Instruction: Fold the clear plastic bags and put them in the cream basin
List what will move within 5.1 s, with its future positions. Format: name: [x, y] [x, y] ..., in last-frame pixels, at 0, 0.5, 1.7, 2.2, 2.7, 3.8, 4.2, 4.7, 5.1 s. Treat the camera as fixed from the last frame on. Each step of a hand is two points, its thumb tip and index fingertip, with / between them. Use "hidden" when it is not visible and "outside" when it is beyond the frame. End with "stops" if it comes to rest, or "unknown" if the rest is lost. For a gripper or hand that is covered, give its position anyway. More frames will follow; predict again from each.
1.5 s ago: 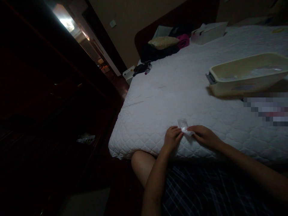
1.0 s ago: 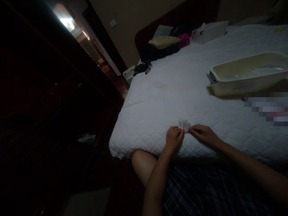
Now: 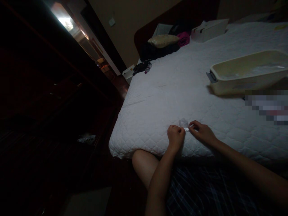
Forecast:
small clear plastic bag: [184, 125] [184, 125] [185, 125] [186, 125] [185, 125] [185, 124] [185, 127] [187, 130] [187, 131]
left hand: [182, 128]/[184, 131] [182, 128]/[184, 131] [184, 129]/[183, 131] [185, 129]/[183, 131] [184, 129]/[183, 124] [184, 129]/[184, 125] [184, 132]/[183, 124] [187, 129]/[183, 130] [187, 130]/[185, 132]
right hand: [189, 127]/[189, 126] [189, 129]/[185, 127] [189, 130]/[185, 127] [192, 129]/[188, 124] [186, 132]/[183, 123] [191, 133]/[186, 130] [192, 129]/[187, 127] [189, 123]/[186, 122] [185, 124]/[186, 127]

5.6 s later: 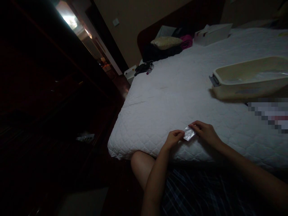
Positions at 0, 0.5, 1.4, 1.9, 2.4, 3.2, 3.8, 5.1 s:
small clear plastic bag: [189, 133] [187, 132] [189, 129] [196, 130] [240, 112] [230, 83] [222, 89] hidden
left hand: [186, 133]/[185, 135] [181, 127]/[182, 133] [185, 129]/[181, 130] [197, 134]/[190, 133] [234, 112]/[231, 118] [227, 93]/[229, 99] [223, 95]/[225, 100] [214, 81]/[214, 85]
right hand: [188, 125]/[190, 129] [192, 127]/[191, 129] [194, 128]/[193, 127] [204, 125]/[201, 125] [243, 102]/[241, 104] [232, 80]/[228, 81] [231, 93]/[226, 94] unknown

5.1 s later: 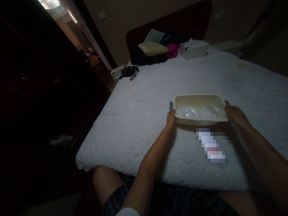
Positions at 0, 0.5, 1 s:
cream basin with gray handles: [199, 110] [164, 120] [151, 129]
left hand: [174, 109]/[175, 111] [139, 125]/[139, 128] [128, 134]/[131, 136]

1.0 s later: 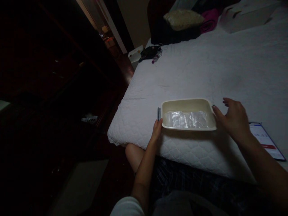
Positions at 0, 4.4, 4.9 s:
left hand: [163, 117]/[163, 121] [198, 184]/[194, 180] [197, 182]/[194, 178]

